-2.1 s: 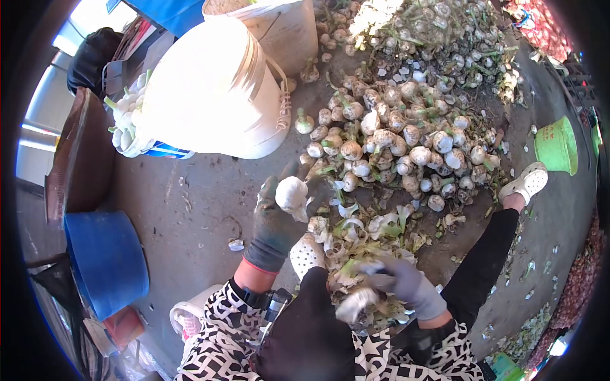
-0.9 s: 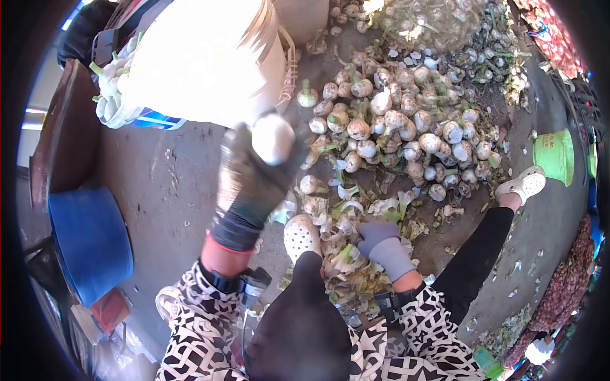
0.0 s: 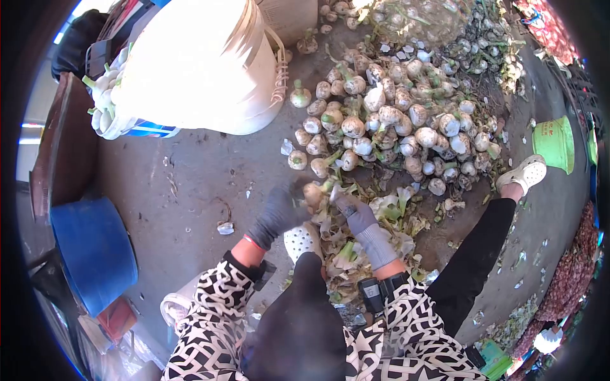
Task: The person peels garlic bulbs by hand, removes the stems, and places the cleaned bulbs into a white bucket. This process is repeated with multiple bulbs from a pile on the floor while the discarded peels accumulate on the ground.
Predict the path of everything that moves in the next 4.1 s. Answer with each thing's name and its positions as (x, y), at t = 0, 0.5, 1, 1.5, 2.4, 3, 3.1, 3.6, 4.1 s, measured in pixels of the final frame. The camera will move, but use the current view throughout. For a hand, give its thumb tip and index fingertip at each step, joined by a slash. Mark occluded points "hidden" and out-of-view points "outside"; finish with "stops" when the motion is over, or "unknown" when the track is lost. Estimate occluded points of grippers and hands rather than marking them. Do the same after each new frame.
garlic bulb: (315, 194) (337, 206) (338, 209) (328, 208) (327, 213) (299, 187) (299, 195) (318, 239) (289, 189)
left hand: (312, 209)/(310, 183) (333, 221)/(336, 197) (326, 191)/(339, 188) (332, 200)/(337, 187) (321, 203)/(330, 194) (293, 164)/(324, 157) (291, 166)/(325, 159) (334, 219)/(363, 218) (285, 165)/(319, 155)
right hand: (337, 201)/(338, 199) (347, 199)/(350, 189) (372, 221)/(362, 180) (393, 233)/(382, 205) (347, 216)/(335, 223) (362, 293)/(358, 292) (363, 271)/(364, 264) (342, 237)/(341, 259) (364, 271)/(357, 276)

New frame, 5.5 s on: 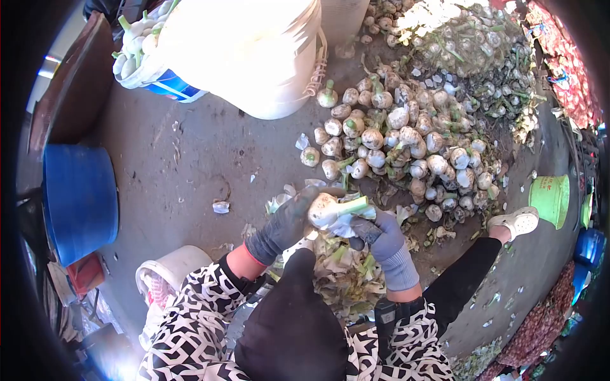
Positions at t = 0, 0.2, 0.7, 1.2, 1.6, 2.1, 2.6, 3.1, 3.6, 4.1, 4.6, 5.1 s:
garlic bulb: (324, 211) (323, 221) (325, 213) (327, 213) (326, 214) (310, 186) hidden hidden hidden hidden hidden hidden
garlic bulb: (331, 169) (331, 169) (331, 169) (331, 169) (331, 169) (331, 169) (326, 172) (339, 206) (321, 220) (299, 193) hidden hidden
garlic bulb: (310, 156) (310, 156) (310, 156) (310, 156) (310, 156) (310, 156) (310, 156) (310, 156) (310, 156) (310, 156) (310, 156) (303, 177)
left hand: (323, 219)/(326, 192) (317, 205)/(322, 189) (315, 193)/(330, 188) (326, 201)/(332, 190) (329, 197)/(335, 194) (289, 155)/(317, 161) (318, 180)/(313, 160) (342, 225)/(344, 180) (335, 193)/(330, 180) (287, 161)/(318, 175) (191, 62)/(261, 55) (305, 187)/(291, 152)
right hand: (354, 223)/(347, 217) (354, 231)/(339, 225) (385, 240)/(368, 237) (327, 220)/(346, 214) (342, 218)/(336, 226) (335, 260)/(340, 256) (327, 185)/(336, 167) (352, 200)/(351, 198) (353, 230)/(327, 221) (368, 263)/(344, 248) (348, 251)/(356, 242) (314, 167)/(314, 165)

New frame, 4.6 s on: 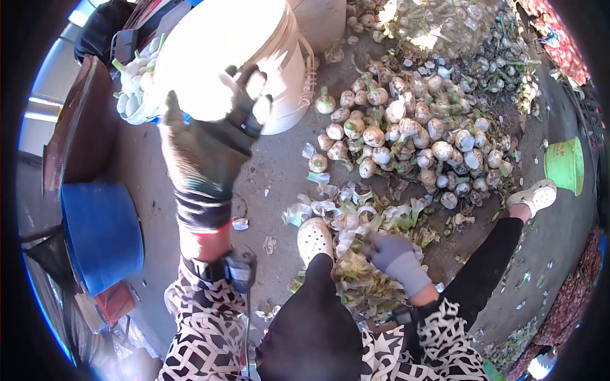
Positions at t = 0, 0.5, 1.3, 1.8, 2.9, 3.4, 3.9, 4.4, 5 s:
garlic bulb: (318, 163) (309, 182) (331, 195) (335, 216) (295, 184) hidden hidden hidden hidden
garlic bulb: (367, 168) (367, 168) (367, 168) (367, 168) (367, 168) (367, 168) (348, 189) (339, 215) (330, 217)
left hand: (180, 98)/(241, 79) (312, 193)/(294, 162) (336, 217)/(325, 174) (323, 201)/(333, 190) (276, 172)/(307, 160) (307, 157)/(326, 155) (349, 203)/(348, 169) (350, 211)/(351, 194) (323, 191)/(346, 189)
right hand: (364, 250)/(371, 240) (319, 173)/(319, 171) (348, 195)/(345, 194) (351, 214)/(330, 214) (419, 305)/(395, 307) (362, 180)/(379, 168) (366, 198)/(371, 181) (366, 221)/(356, 215) (402, 221)/(392, 242)

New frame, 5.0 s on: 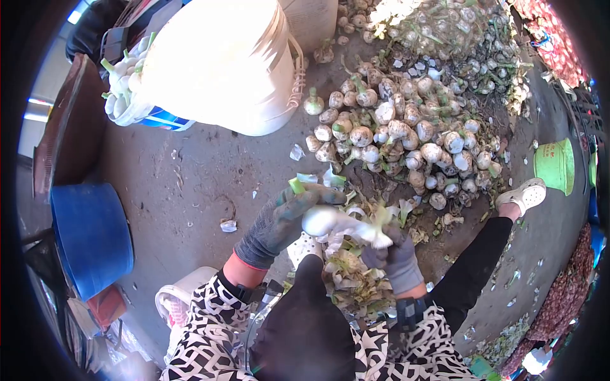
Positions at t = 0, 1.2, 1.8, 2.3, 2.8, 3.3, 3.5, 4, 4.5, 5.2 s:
garlic bulb: hidden (387, 189) (353, 207) (348, 213) (341, 216) (347, 210) (338, 216) (320, 202) hidden hidden
garlic bulb: hidden hidden (402, 196) (402, 196) (402, 196) (402, 196) (402, 196) (402, 196) (402, 196) (366, 204)
left hand: (312, 196)/(335, 193) (369, 223)/(367, 177) (358, 221)/(351, 180) (317, 169)/(339, 178) (332, 204)/(341, 189) (345, 217)/(345, 196) (327, 197)/(336, 193) (297, 176)/(313, 178) (178, 98)/(241, 75) (367, 222)/(368, 185)
right hand: (391, 224)/(381, 245) (403, 188)/(388, 185) (376, 212)/(376, 205) (384, 224)/(353, 208) (382, 259)/(375, 257) (349, 225)/(347, 226) (358, 239)/(356, 245) (329, 227)/(328, 222) (383, 244)/(394, 244) (378, 196)/(378, 194)

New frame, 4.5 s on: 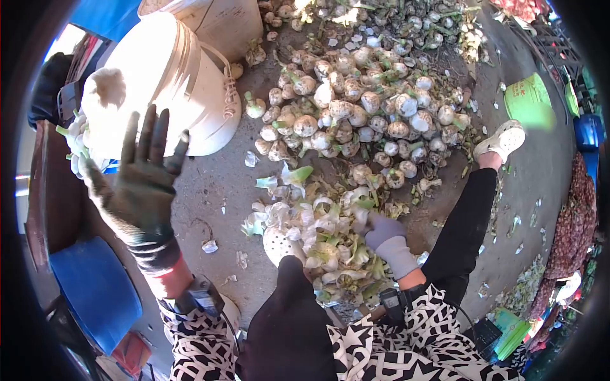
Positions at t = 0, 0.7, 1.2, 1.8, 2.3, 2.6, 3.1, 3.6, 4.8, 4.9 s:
garlic bulb: (361, 174) (314, 196) (300, 213) (275, 222) (241, 180) hidden hidden hidden hidden hidden
garlic bulb: (394, 178) (394, 178) (394, 178) (394, 178) (394, 178) (409, 170) (338, 190) (312, 205) hidden hidden
left hand: (103, 156)/(149, 114) (320, 214)/(305, 178) (277, 190)/(299, 180) (265, 190)/(301, 191) (215, 160)/(249, 156) (182, 140)/(231, 124) (343, 209)/(330, 167) (311, 193)/(316, 180) (158, 118)/(211, 90) (240, 137)/(277, 133)
right hand: (355, 229)/(368, 226) (323, 185)/(326, 181) (325, 221)/(316, 217) (337, 263)/(325, 265) (362, 288)/(374, 276) (393, 184)/(405, 172) (352, 177)/(349, 178) (338, 216)/(328, 210) (409, 198)/(416, 182) (407, 177)/(414, 164)

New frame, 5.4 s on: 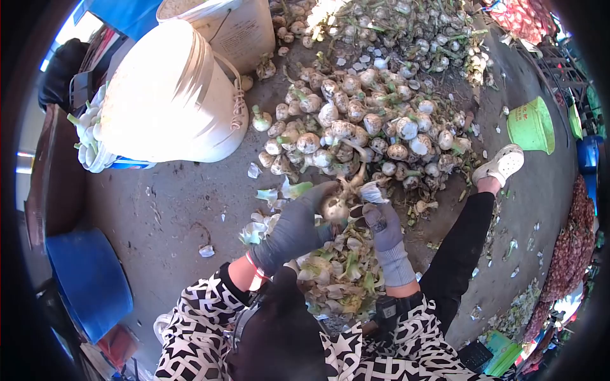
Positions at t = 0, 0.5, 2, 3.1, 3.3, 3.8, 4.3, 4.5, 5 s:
garlic bulb: (335, 209) (321, 203) (313, 222) (242, 166) hidden hidden hidden hidden hidden
garlic bulb: hidden hidden hidden hidden hidden (379, 200) (356, 208) (356, 208) (346, 220)
left hand: (343, 229)/(334, 184) (326, 226)/(328, 191) (293, 217)/(311, 205) (217, 153)/(237, 136) (157, 135)/(205, 105) (357, 198)/(352, 184) (336, 269)/(345, 254) (339, 267)/(343, 256) (352, 238)/(344, 193)
right hand: (361, 209)/(360, 197) (351, 210)/(348, 207) (354, 199)/(352, 192) (334, 265)/(341, 264) (398, 220)/(405, 224) (393, 206)/(404, 190) (377, 220)/(381, 215) (376, 220)/(377, 209) (352, 211)/(354, 206)

